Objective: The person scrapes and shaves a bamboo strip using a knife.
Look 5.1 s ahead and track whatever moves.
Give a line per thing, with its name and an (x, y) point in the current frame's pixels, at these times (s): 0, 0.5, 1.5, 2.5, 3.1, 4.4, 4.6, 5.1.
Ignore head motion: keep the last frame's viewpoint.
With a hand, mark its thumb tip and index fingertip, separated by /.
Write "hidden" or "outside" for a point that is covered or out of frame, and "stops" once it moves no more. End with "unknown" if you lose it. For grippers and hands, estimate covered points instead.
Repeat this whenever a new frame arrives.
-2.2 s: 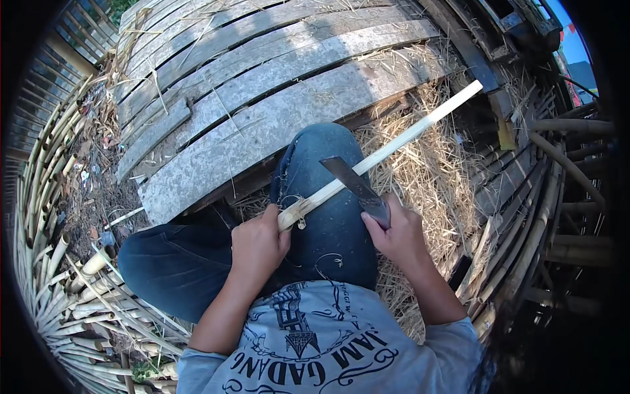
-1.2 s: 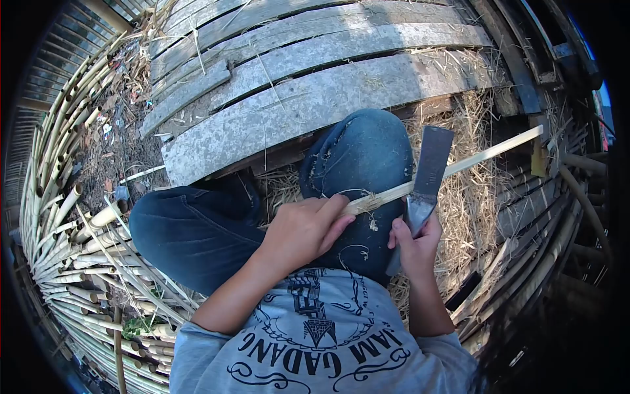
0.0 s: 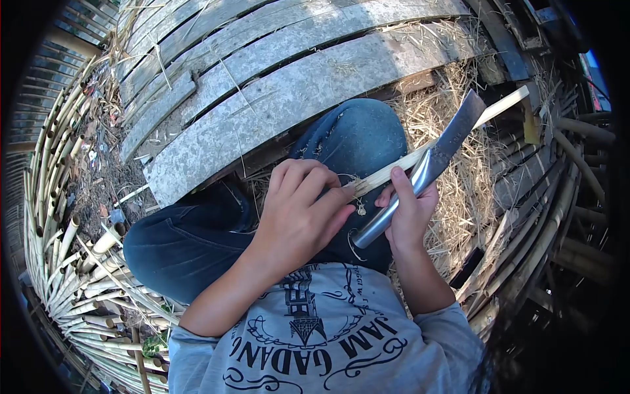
long pale bamboo strip: (404, 164) (412, 160) (419, 156) outside (416, 88) (392, 127) (399, 122) (400, 120)
broad knife with metal handle: (428, 167) (429, 168) (434, 167) outside (496, 71) (494, 124) (456, 129) (469, 115)
left hand: (343, 214)/(347, 193) (344, 218)/(341, 209) (269, 202)/(254, 161) (210, 129)/(210, 186) (283, 181)/(274, 198) (293, 187)/(275, 191) (299, 186)/(281, 196) (306, 188)/(293, 194)
right hand: (395, 167)/(401, 171) (396, 168)/(400, 172) (401, 165)/(407, 165) (253, 22)/(263, 12) (463, 80)/(473, 81) (479, 143)/(482, 140) (449, 149)/(453, 147) (464, 138)/(470, 128)

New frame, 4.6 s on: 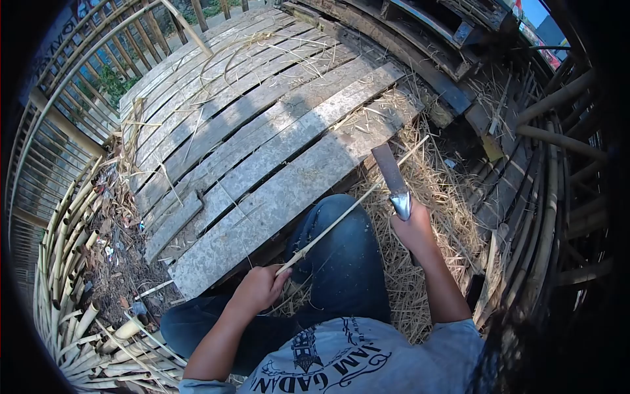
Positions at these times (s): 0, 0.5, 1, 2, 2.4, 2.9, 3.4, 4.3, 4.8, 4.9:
long pale bamboo strip: (352, 208) (351, 207) (344, 211) (341, 213) (344, 211) (348, 206) (343, 213) stops
broad knife with metal handle: (399, 196) (409, 179) (405, 179) (371, 210) (400, 179) (354, 223) (358, 219) (366, 223) (381, 216) (371, 228)
left hand: (290, 271)/(280, 280) (294, 271)/(288, 277) (296, 272)/(286, 286) (301, 273)/(288, 294) (301, 272)/(290, 293) (301, 270)/(291, 291) (302, 271)/(288, 293) (302, 269)/(287, 295) stops
right hand: (397, 213)/(401, 210) (409, 199)/(413, 188) (406, 199)/(406, 190) (379, 228)/(387, 205) (397, 196)/(396, 179) (364, 248)/(365, 230) (368, 238)/(374, 216) (371, 236)/(374, 213) (379, 230)/(380, 214) (370, 242)/(370, 224)

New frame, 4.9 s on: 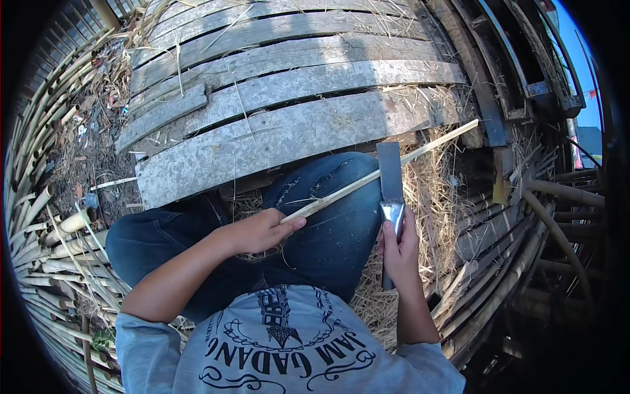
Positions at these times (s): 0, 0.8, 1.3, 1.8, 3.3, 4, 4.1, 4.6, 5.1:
long pale bamboo strip: (370, 178) (368, 182) (370, 186) (367, 189) stops
broad knife with metal handle: (393, 208) (388, 217) (402, 212) (392, 216) (376, 223) (379, 225) (387, 220) (383, 219) (367, 232)
left hand: (306, 218)/(271, 241) (306, 220)/(272, 242) (308, 222)/(275, 240) (308, 226)/(272, 244) (304, 232)/(278, 244) (300, 235)/(274, 246) (304, 232)/(279, 243) stops
right hand: (387, 223)/(391, 203) (381, 231)/(382, 217) (387, 225)/(387, 217) (381, 229)/(381, 221) (368, 239)/(374, 225) (371, 238)/(375, 228) (373, 235)/(376, 224) (370, 235)/(375, 225) (360, 246)/(362, 238)

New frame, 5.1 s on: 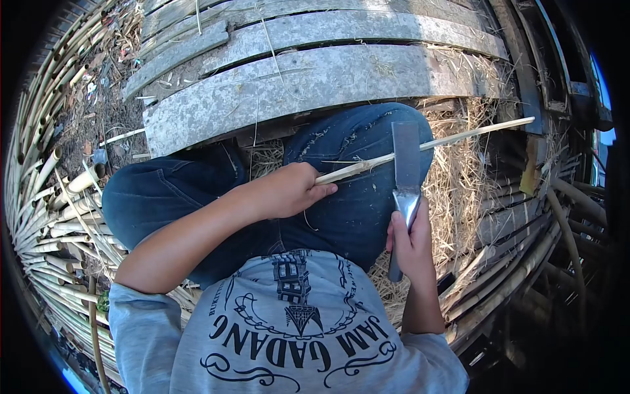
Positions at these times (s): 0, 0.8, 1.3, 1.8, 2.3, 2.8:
broad knife with metal handle: (407, 197) (394, 206) (408, 198) (409, 196) (414, 193) (420, 193)
right hand: (398, 213)/(400, 204) (389, 222)/(389, 210) (398, 215)/(403, 204) (396, 212)/(402, 204) (399, 208)/(405, 201) (403, 204)/(408, 196)

